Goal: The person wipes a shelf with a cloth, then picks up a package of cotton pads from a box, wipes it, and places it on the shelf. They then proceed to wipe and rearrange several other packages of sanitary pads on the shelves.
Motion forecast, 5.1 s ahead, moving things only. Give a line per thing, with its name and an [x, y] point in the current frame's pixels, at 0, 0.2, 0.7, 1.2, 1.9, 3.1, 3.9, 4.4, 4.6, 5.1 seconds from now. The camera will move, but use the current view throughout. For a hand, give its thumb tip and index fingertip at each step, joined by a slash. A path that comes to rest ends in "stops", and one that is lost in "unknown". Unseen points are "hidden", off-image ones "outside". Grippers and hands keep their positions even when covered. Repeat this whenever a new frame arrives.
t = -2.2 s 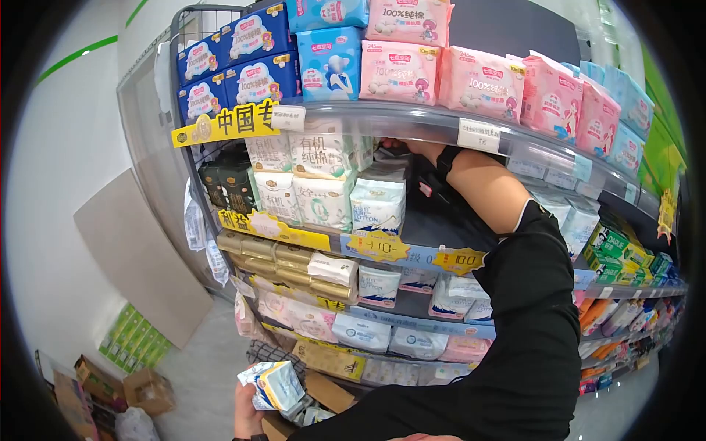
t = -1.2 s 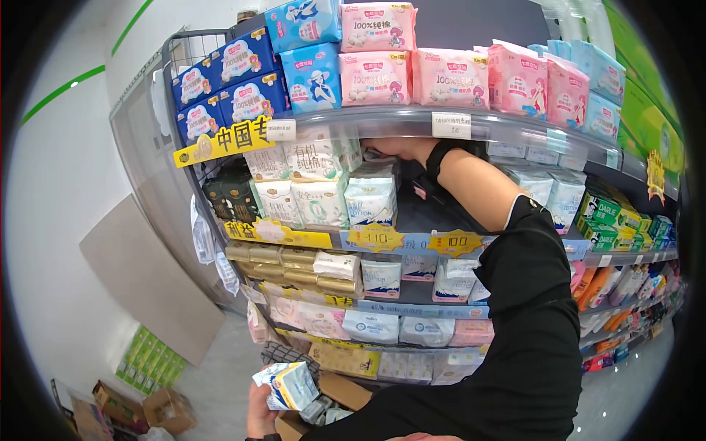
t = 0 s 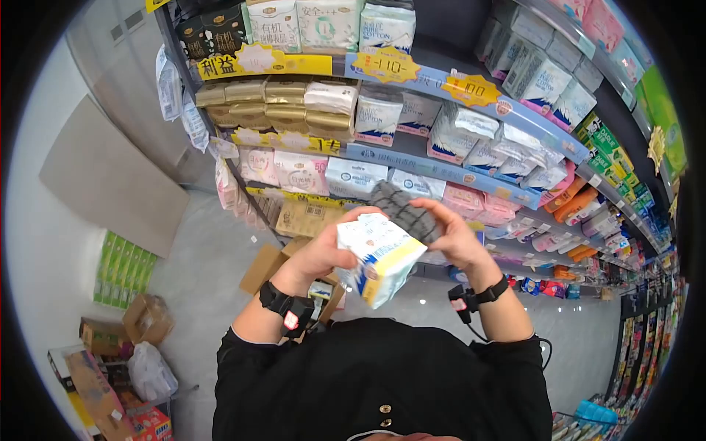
white, blue and yellow cotton pad pack: [379, 257] [403, 237] [463, 244] [482, 253] [415, 207] [461, 234] [442, 226] [430, 221] [434, 219] [445, 212]
gray checked cloth: [405, 213] [469, 205] [489, 233] [494, 203] [475, 222] hidden [456, 212] [490, 224] [480, 221] [509, 215]
left hand: [361, 261]/[382, 210] [405, 270]/[392, 206] [468, 264]/[460, 223] [478, 278]/[482, 230] [395, 197]/[405, 184] [454, 257]/[438, 176] [447, 249]/[448, 208] [449, 247]/[446, 203] [456, 258]/[464, 217] [459, 243]/[459, 194]
right hand: [423, 249]/[411, 205] [494, 229]/[492, 191] [485, 262]/[495, 237] [493, 226]/[498, 195] [465, 253]/[480, 216] [464, 220]/[442, 215] [438, 251]/[454, 219] [469, 267]/[490, 236] [463, 256]/[483, 220] [488, 255]/[513, 226]

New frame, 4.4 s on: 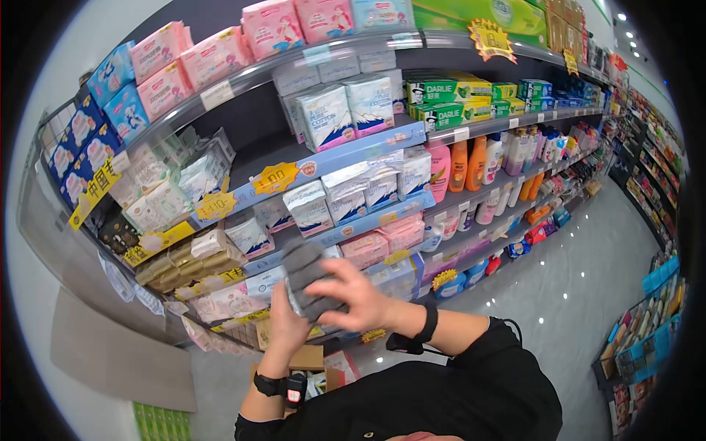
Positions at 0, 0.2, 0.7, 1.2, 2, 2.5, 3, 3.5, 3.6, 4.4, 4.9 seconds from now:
white, blue and yellow cotton pad pack: [293, 298] [293, 295] [293, 287] [276, 293] [236, 288] [178, 169] [174, 167] [191, 152] [189, 153] [185, 151] [181, 150]
gray checked cloth: [312, 279] [314, 279] [322, 263] [330, 280] [317, 307] [359, 283] [354, 270] [354, 281] [356, 282] [347, 289] [349, 288]
left hand: [324, 306]/[299, 277] [333, 311]/[314, 280] [327, 299]/[297, 266] [298, 318]/[257, 278] [249, 312]/[218, 279] [188, 186]/[162, 169] [175, 167]/[153, 159] [189, 153]/[159, 147] [194, 159]/[157, 147] [207, 160]/[172, 149] [209, 172]/[186, 152]
right hand: [323, 318]/[310, 290] [320, 311]/[312, 278] [330, 302]/[324, 271] [335, 266]/[327, 252] [321, 286]/[310, 282] [365, 277]/[356, 260] [359, 264]/[347, 254] [359, 274]/[348, 261] [359, 275]/[349, 262] [351, 286]/[341, 270] [353, 285]/[343, 269]

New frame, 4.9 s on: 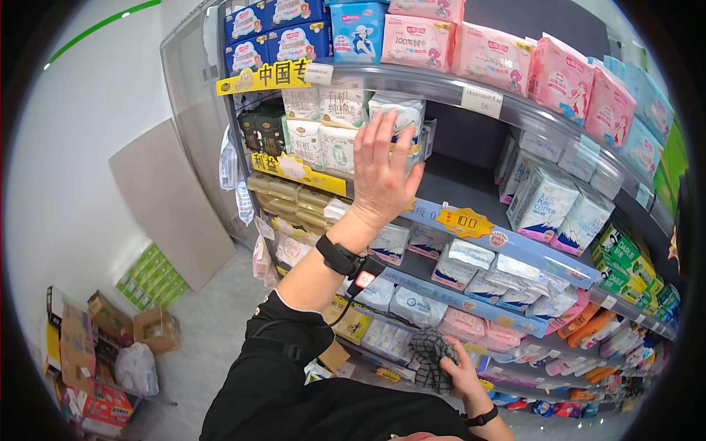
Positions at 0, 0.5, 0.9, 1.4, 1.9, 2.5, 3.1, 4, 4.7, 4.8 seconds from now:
gray checked cloth: [432, 358] [437, 355] [423, 354] [407, 387] [385, 398] [398, 403] [392, 404] [302, 332] [342, 326] [347, 331]
slim white, blue and yellow cotton pad pack: hidden hidden hidden [290, 357] [290, 357] [290, 357] [293, 358] [295, 328] [332, 321] [327, 323]
left hand: [415, 165]/[412, 129] [387, 228]/[392, 220] [346, 271]/[344, 273] [261, 313]/[253, 320] [240, 346]/[238, 353] [289, 362]/[284, 356] [289, 361]/[284, 357] [288, 324]/[300, 322] [311, 314]/[329, 310] [308, 310]/[323, 307]
right hand: [438, 360]/[442, 338] [442, 364]/[445, 342] [435, 367]/[438, 345] [411, 390]/[416, 375] [387, 397]/[391, 387] [398, 401]/[401, 396] [393, 402]/[396, 396] [311, 357]/[295, 333] [327, 353]/[338, 323] [334, 358]/[342, 328]

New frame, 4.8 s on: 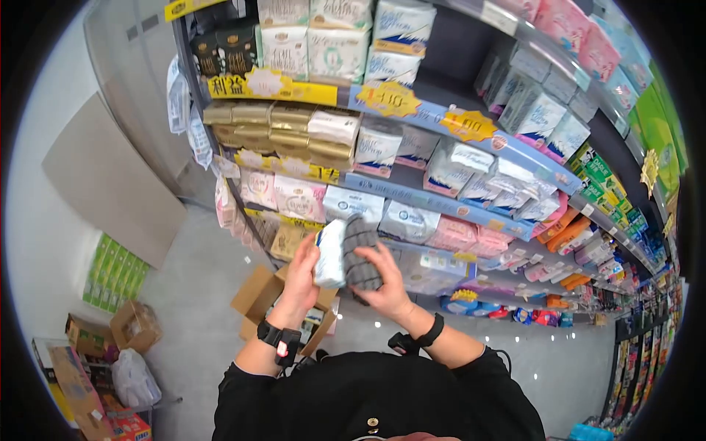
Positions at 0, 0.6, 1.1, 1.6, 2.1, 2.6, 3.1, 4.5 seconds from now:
gray checked cloth: [362, 256] [464, 245] [458, 282] [404, 287] [396, 274] [438, 247] [388, 281] [397, 280]
slim white, blue and yellow cotton pad pack: [330, 254] [430, 278] [406, 258] [370, 277] [356, 246] [405, 252] [360, 224] [370, 234]
left hand: [308, 244]/[322, 236] [434, 271]/[430, 259] [397, 257]/[404, 245] [372, 260]/[390, 249] [358, 237]/[354, 221] [389, 255]/[381, 223] [357, 233]/[369, 226] [351, 237]/[372, 231]
right hand: [353, 290]/[357, 253] [456, 267]/[461, 240] [449, 309]/[455, 287] [398, 315]/[396, 293] [382, 301]/[390, 269] [431, 248]/[438, 216] [400, 306]/[381, 294] [394, 306]/[390, 290]

